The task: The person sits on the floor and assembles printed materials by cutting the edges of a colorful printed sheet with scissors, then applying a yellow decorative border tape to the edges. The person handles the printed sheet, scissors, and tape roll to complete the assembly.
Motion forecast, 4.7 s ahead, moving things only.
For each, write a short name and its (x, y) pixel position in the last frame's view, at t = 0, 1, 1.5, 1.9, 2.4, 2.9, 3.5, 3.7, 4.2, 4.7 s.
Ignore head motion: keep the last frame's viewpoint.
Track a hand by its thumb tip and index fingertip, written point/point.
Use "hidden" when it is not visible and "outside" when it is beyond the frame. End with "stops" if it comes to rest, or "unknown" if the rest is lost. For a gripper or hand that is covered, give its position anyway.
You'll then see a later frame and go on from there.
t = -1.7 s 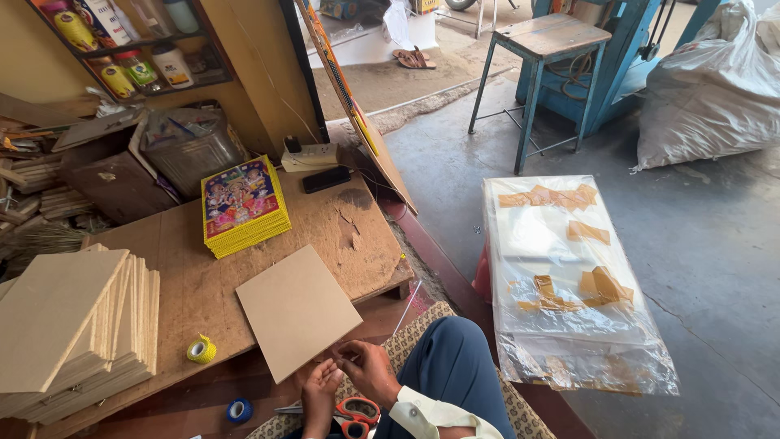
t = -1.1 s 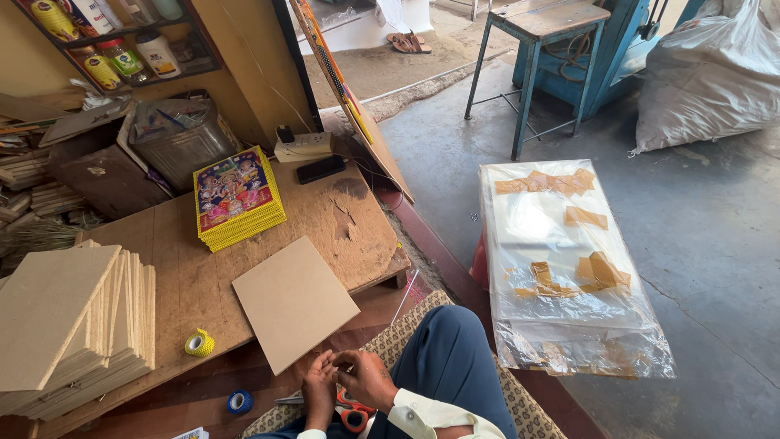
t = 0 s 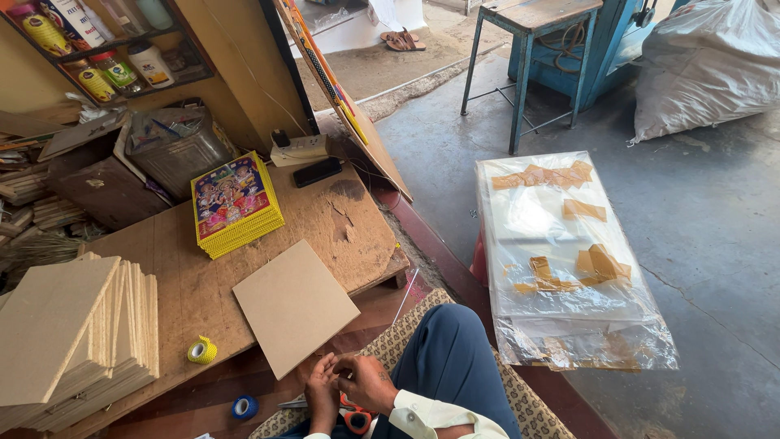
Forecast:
left hand: (337, 370)/(331, 348) (349, 362)/(342, 352) (231, 432)/(205, 427) outside outside outside outside outside outside outside
right hand: (336, 384)/(338, 374) (470, 341)/(472, 333) (381, 335)/(382, 321) (388, 335)/(391, 324) (387, 339)/(386, 327) (381, 342)/(382, 330) (374, 356)/(372, 344) (368, 361)/(366, 348) (366, 362)/(367, 349) (334, 400)/(326, 345)

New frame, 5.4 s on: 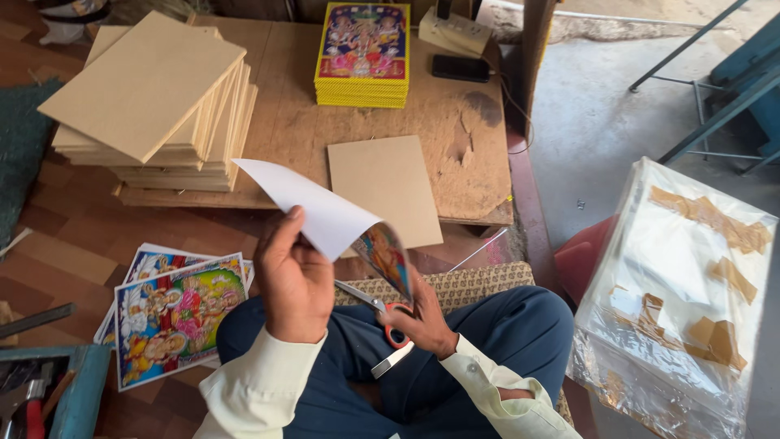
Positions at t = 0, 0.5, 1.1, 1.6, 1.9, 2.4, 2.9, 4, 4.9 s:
colorful deity print: (327, 219) (381, 196) (382, 195) (377, 193) (370, 189) stops
orange-handled scissors: (383, 310) (383, 310) (383, 310) (383, 310) (383, 310) (383, 310) (385, 311) (427, 295) (426, 299)
tan backing board: (388, 187) (388, 187) (380, 193) (373, 191) (364, 188) (358, 187) (333, 151) stops
left hand: (293, 215)/(292, 212) (362, 255)/(337, 211) (361, 265)/(351, 236) (350, 255)/(344, 231) (343, 249)/(337, 226) (338, 246)/(334, 225) (350, 253)/(332, 223) (346, 248)/(330, 231) (327, 234)/(315, 233)
right hand: (388, 309)/(392, 263) (423, 239)/(420, 238) (429, 257)/(439, 230) (423, 255)/(434, 233) (416, 251)/(427, 229) (416, 251)/(427, 231) (406, 338)/(407, 320) (425, 302)/(423, 300) (419, 301)/(418, 298)

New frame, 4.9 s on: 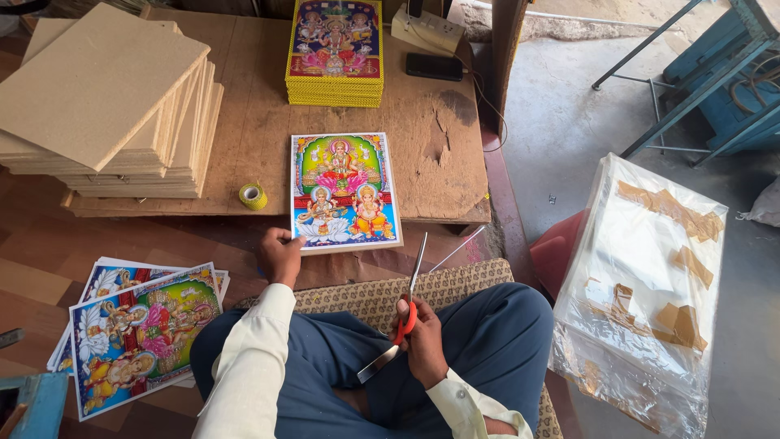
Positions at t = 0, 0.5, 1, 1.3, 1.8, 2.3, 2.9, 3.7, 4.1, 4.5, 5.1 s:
colorful deity print: (344, 191) (343, 217) (356, 211) (359, 210) (359, 212) (359, 212) (358, 213) (359, 214) (359, 213) (375, 220) (375, 221)
orange-handled scissors: (409, 301) (411, 303) (407, 324) (406, 322) (404, 321) (403, 322) (404, 321) (404, 326) (405, 327) (411, 317) (412, 317)
left hand: (303, 238)/(291, 238) (302, 256)/(304, 257) (380, 265)/(383, 262) (389, 271)/(390, 266) (389, 274)/(390, 267) (388, 274)/(390, 269) (389, 274)/(389, 267) (389, 275)/(391, 270) (389, 274)/(392, 272) (398, 284)/(398, 276) (399, 286)/(399, 278)
right hand: (402, 303)/(400, 300) (408, 304)/(397, 302) (409, 325)/(394, 328) (406, 321)/(394, 323) (397, 324)/(393, 321) (395, 324)/(391, 321) (394, 325)/(392, 321) (392, 330)/(391, 323) (390, 332)/(392, 324) (403, 316)/(400, 322) (402, 319)/(398, 318)

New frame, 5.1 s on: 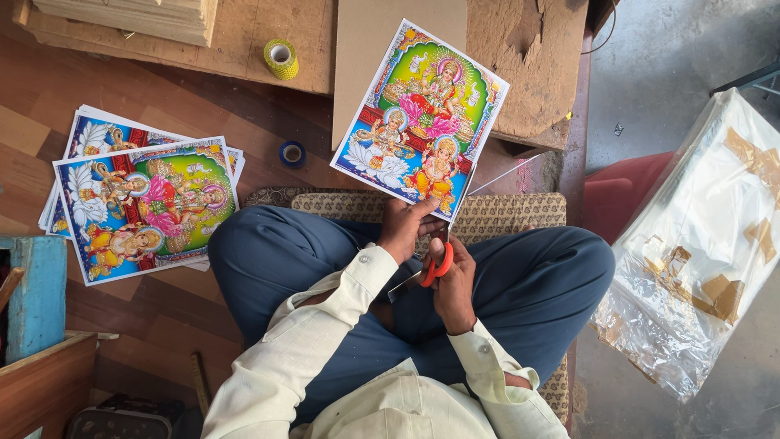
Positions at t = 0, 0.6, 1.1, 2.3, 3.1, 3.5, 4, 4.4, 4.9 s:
colorful deity print: (420, 119) (424, 126) (426, 127) (422, 145) (420, 150) (418, 157) (417, 162) (401, 146) (399, 95)
orange-handled scissors: (446, 239) (454, 228) (456, 224) (470, 203) (478, 194) (481, 191) (482, 190) (480, 207) (413, 285)
left hand: (434, 201)/(434, 191) (436, 209)/(436, 202) (436, 209)/(437, 202) (433, 221)/(435, 208) (431, 226)/(434, 213) (425, 235)/(426, 223) (421, 238)/(422, 227) (414, 222)/(415, 216) (445, 185)/(449, 198)
right hand: (436, 240)/(428, 236) (449, 227)/(439, 233) (453, 223)/(442, 232) (465, 201)/(455, 214) (473, 193)/(462, 205) (477, 190)/(467, 202) (480, 189)/(469, 204) (471, 202)/(464, 212) (407, 319)/(419, 292)

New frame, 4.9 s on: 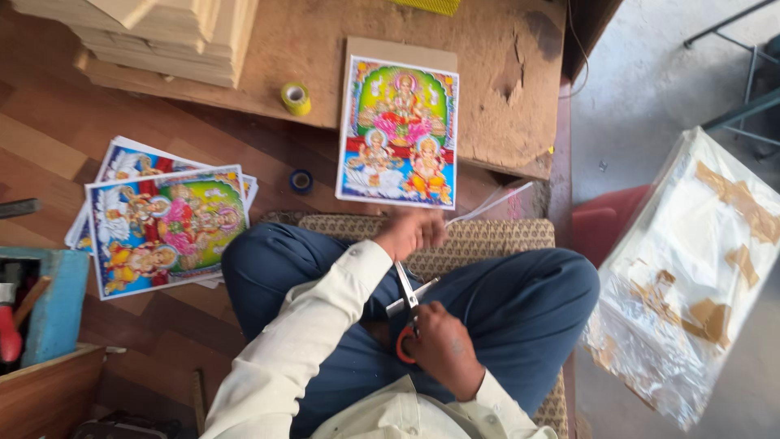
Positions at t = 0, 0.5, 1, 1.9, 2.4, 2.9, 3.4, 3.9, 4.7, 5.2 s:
colorful deity print: (399, 132) (402, 134) (399, 115) (402, 113) (399, 114) (400, 114) (402, 111) (412, 118) (419, 125) (395, 132)
tan backing board: (401, 52) (401, 52) (398, 115) (400, 113) (398, 114) (399, 114) (401, 111) (410, 118) (418, 125) (427, 101)
left hand: (441, 212)/(445, 224) (355, 198)/(355, 158) (348, 176)/(354, 147) (364, 183)/(351, 144) (363, 182)/(350, 148) (363, 184)/(351, 150) (367, 187)/(356, 155) (367, 168)/(358, 161) (387, 181)/(378, 179) (353, 163)/(352, 167)
right hand: (405, 341)/(417, 314) (433, 215)/(442, 172) (432, 195)/(444, 169) (433, 191)/(448, 166) (433, 191)/(447, 166) (436, 193)/(447, 166) (443, 190)/(451, 167) (456, 181)/(454, 180) (460, 177)/(473, 179) (424, 184)/(428, 177)

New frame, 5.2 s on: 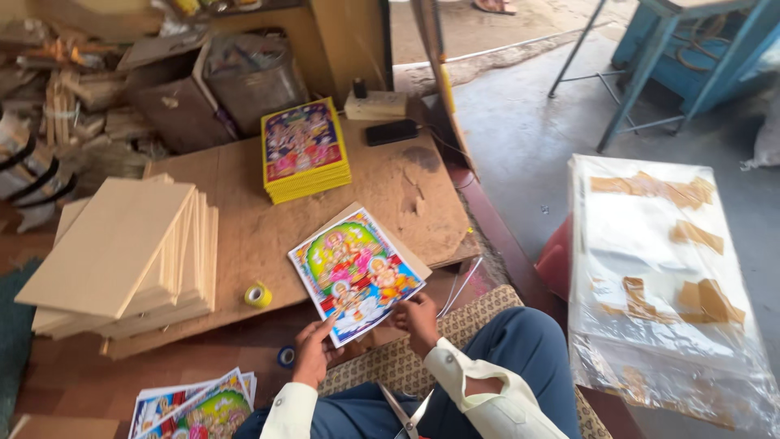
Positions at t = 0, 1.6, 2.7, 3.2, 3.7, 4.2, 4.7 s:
colorful deity print: (356, 276) (342, 304) (359, 301) stops
orange-handled scissors: (405, 421) outside (410, 387) (410, 389) (413, 392) (415, 392) (407, 378)
left hand: (332, 318)/(335, 321) (369, 344)/(372, 343) (420, 336)/(418, 328) stops
right hand: (398, 304)/(400, 297) outside (441, 392)/(437, 393) (439, 394)/(438, 392) (438, 396)/(438, 393) (437, 407)/(438, 391) (435, 380)/(433, 379)

